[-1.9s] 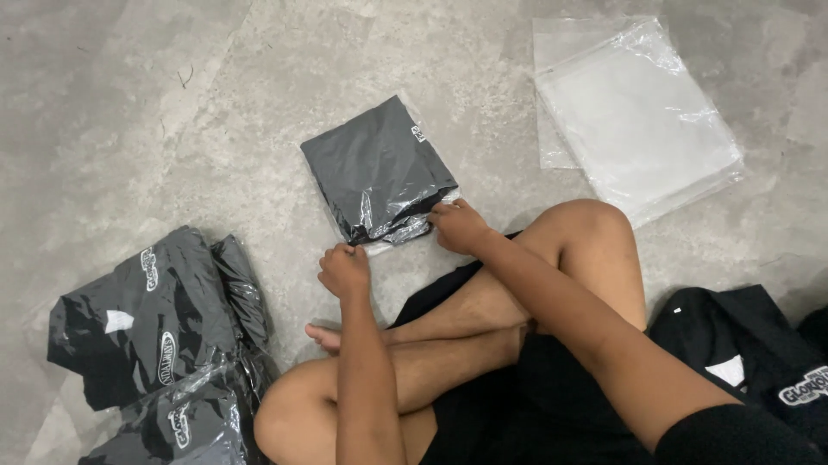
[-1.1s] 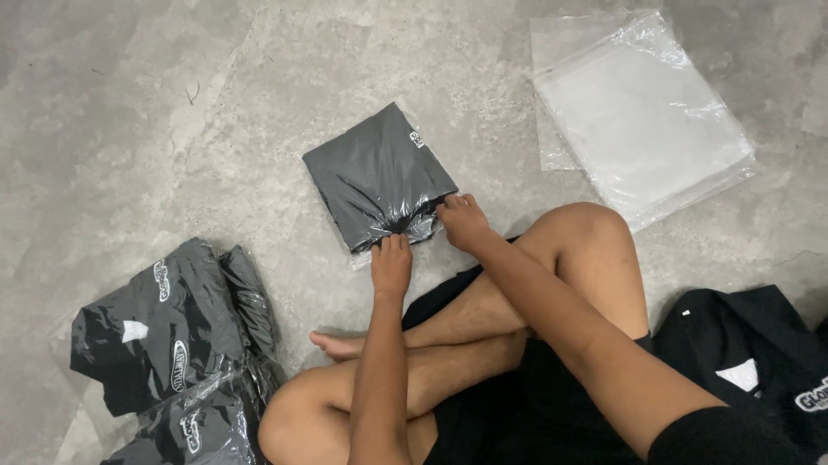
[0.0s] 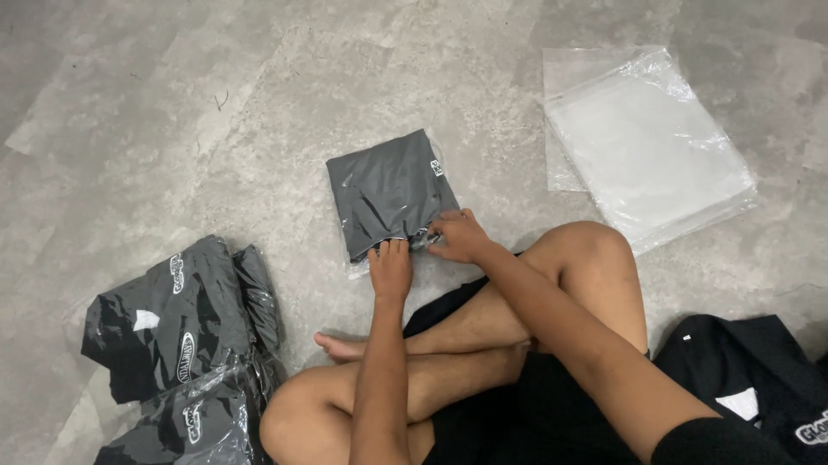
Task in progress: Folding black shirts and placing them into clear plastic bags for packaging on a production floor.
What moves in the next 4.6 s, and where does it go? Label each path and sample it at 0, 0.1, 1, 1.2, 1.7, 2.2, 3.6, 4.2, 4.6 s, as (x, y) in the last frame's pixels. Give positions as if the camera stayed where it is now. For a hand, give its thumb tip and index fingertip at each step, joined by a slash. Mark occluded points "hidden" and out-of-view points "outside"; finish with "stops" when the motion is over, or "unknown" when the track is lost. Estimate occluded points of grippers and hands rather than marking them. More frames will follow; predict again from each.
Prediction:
black shirt packed in clear plastic: (391, 196) (388, 198) (390, 222) (407, 237) (407, 240) (409, 241) (395, 238) (399, 242) (386, 233)
left hand: (409, 253)/(404, 252) (404, 246)/(399, 246) (328, 235)/(346, 226) (353, 253)/(357, 264) (383, 251)/(353, 243) (362, 252)/(338, 247) (346, 265)/(328, 285) (371, 262)/(360, 267) (351, 256)/(351, 252)
right hand: (428, 249)/(432, 237) (426, 215)/(432, 199) (450, 196)/(453, 186) (445, 214)/(453, 196) (428, 240)/(433, 212) (445, 237)/(471, 210) (431, 300)/(439, 287) (439, 238)/(450, 216) (427, 232)/(419, 202)

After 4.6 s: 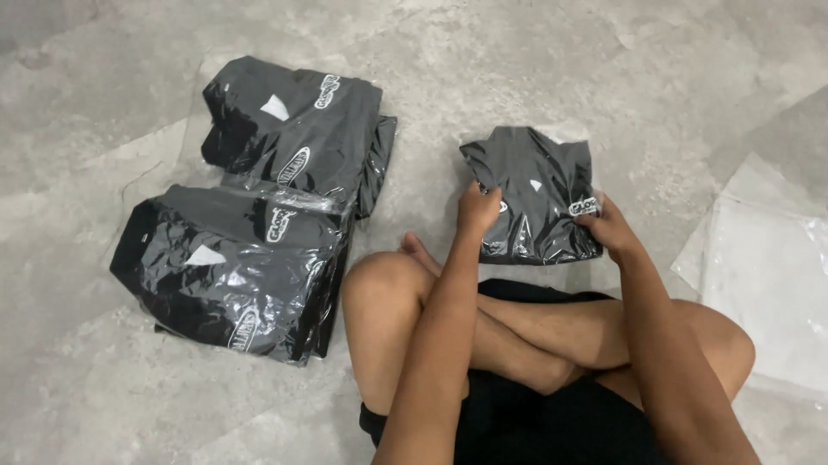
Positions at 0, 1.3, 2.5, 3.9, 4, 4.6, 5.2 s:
black shirt packed in clear plastic: (534, 195) (267, 121) hidden hidden hidden hidden hidden
left hand: (501, 191)/(488, 188) (272, 181)/(245, 176) outside (727, 425)/(700, 417) (688, 416)/(656, 393) outside/(684, 445) outside
right hand: (568, 220)/(576, 191) (298, 195)/(290, 170) outside outside outside outside outside

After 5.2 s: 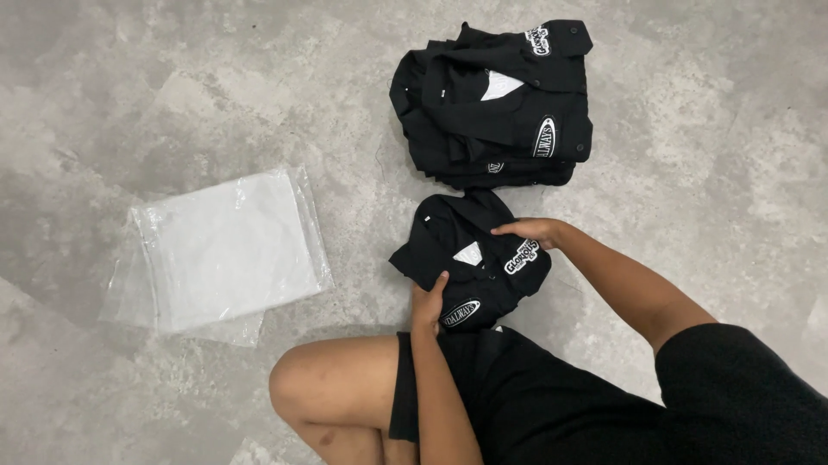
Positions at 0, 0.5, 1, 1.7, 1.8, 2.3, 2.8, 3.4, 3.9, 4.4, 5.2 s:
folded black collared shirt with logos: (474, 261) (415, 245) outside outside outside outside outside stops
clear plastic bag: hidden hidden hidden hidden hidden hidden (211, 267) (226, 249) (210, 253) outside outside
left hand: (448, 265)/(424, 267) (379, 278)/(352, 275) outside outside outside outside (243, 367)/(241, 358) (220, 325)/(225, 330) (194, 321)/(200, 320) outside outside
right hand: (486, 231)/(500, 230) (438, 214)/(440, 202) (203, 453)/(201, 433) outside/(268, 446) outside/(260, 451) (217, 407)/(190, 398) (379, 255)/(379, 226) (382, 252)/(382, 225) (381, 251)/(380, 224) (379, 247)/(374, 213) outside/(212, 462)

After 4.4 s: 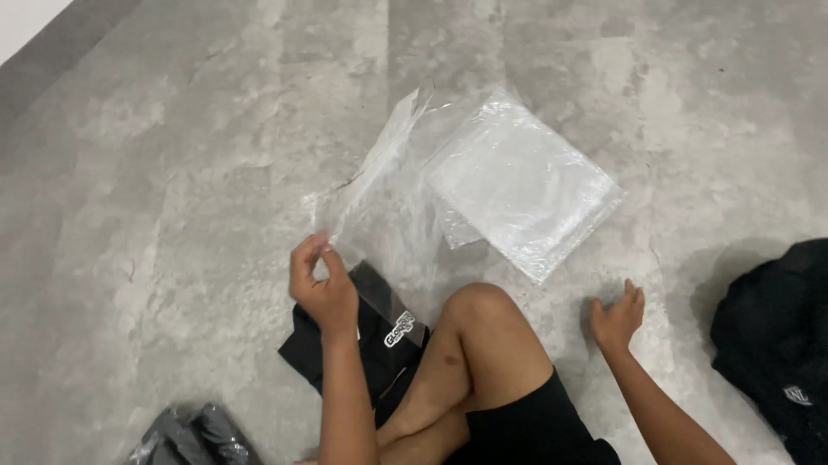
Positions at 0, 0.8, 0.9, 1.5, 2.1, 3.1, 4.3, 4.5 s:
folded black collared shirt with logos: (339, 339) (339, 339) (339, 339) (339, 339) (339, 339) (355, 291) (370, 292) (371, 293)
clear plastic bag: (382, 207) (325, 371) (328, 365) (308, 343) (294, 367) (273, 367) stops
left hand: (322, 245)/(325, 237) (277, 415)/(275, 410) (284, 409)/(280, 406) (321, 390)/(299, 379) (333, 387)/(303, 386) (291, 386)/(268, 377) (360, 355)/(346, 338) (358, 356)/(345, 340)
right hand: (595, 302)/(628, 281) (363, 294)/(361, 273) (363, 286)/(360, 263) (382, 304)/(386, 303) (364, 384)/(363, 376) (349, 308)/(350, 276) (343, 275)/(335, 250) (332, 270)/(323, 244)

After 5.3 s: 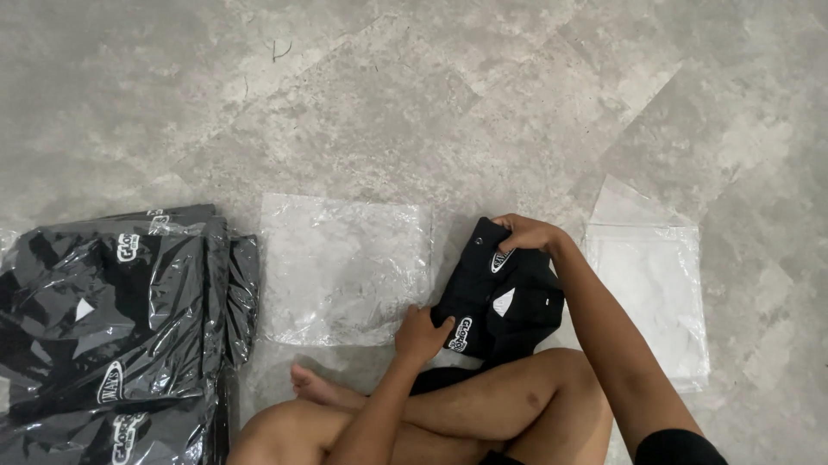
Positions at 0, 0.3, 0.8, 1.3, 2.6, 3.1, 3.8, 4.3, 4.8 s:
folded black collared shirt with logos: (498, 294) (507, 297) (498, 321) (514, 314) (514, 324) (496, 316) (443, 303) (439, 296) (428, 298)
clear plastic bag: (347, 270) (347, 270) (347, 270) (347, 270) (365, 288) (375, 271) (407, 250) (384, 236) (421, 230)
left hand: (454, 318)/(431, 316) (475, 326)/(452, 329) (457, 313)/(450, 313) (441, 316)/(428, 296) (428, 328)/(428, 320) (440, 332)/(445, 322) (465, 352)/(457, 336) (394, 310)/(384, 317) (368, 294)/(357, 293)
right hand: (495, 261)/(483, 247) (511, 254)/(502, 241) (467, 329)/(482, 312) (485, 314)/(500, 270) (489, 338)/(486, 300) (463, 328)/(444, 288) (435, 309)/(455, 257) (489, 282)/(502, 253) (483, 286)/(488, 273)

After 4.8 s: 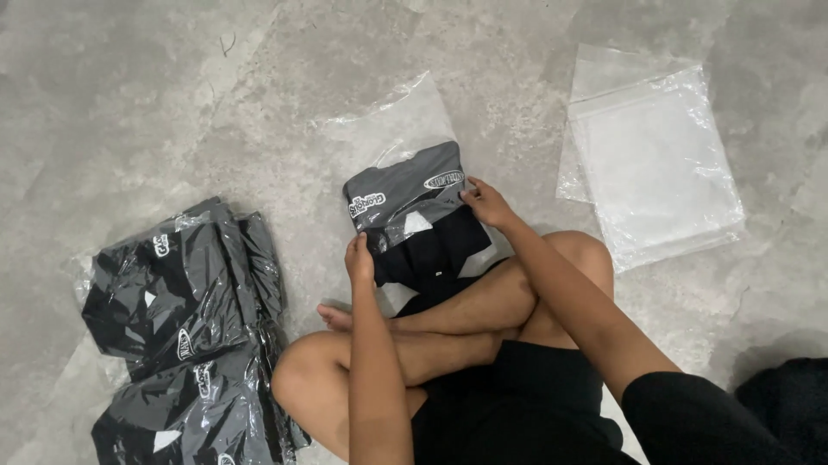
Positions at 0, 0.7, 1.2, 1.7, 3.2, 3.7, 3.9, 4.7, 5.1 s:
folded black collared shirt with logos: (417, 220) (419, 218) (408, 199) (403, 205) (405, 189) (401, 185) (396, 190) (402, 181) (399, 180)
clear plastic bag: (399, 161) (402, 165) (390, 154) (382, 161) (387, 161) (386, 156) (380, 165) (388, 163) (390, 166)
left hand: (363, 230)/(358, 234) (366, 228)/(369, 239) (453, 247)/(435, 204) (437, 189)/(436, 188) (374, 227)/(381, 231) (456, 199)/(436, 167) (454, 196)/(443, 177) (366, 215)/(350, 234) (396, 229)/(391, 237)
right hand: (460, 192)/(468, 180) (440, 203)/(457, 203) (470, 190)/(462, 194) (450, 217)/(453, 186) (434, 209)/(423, 211) (427, 211)/(430, 206) (432, 203)/(433, 200) (428, 200)/(420, 203) (426, 200)/(416, 205)

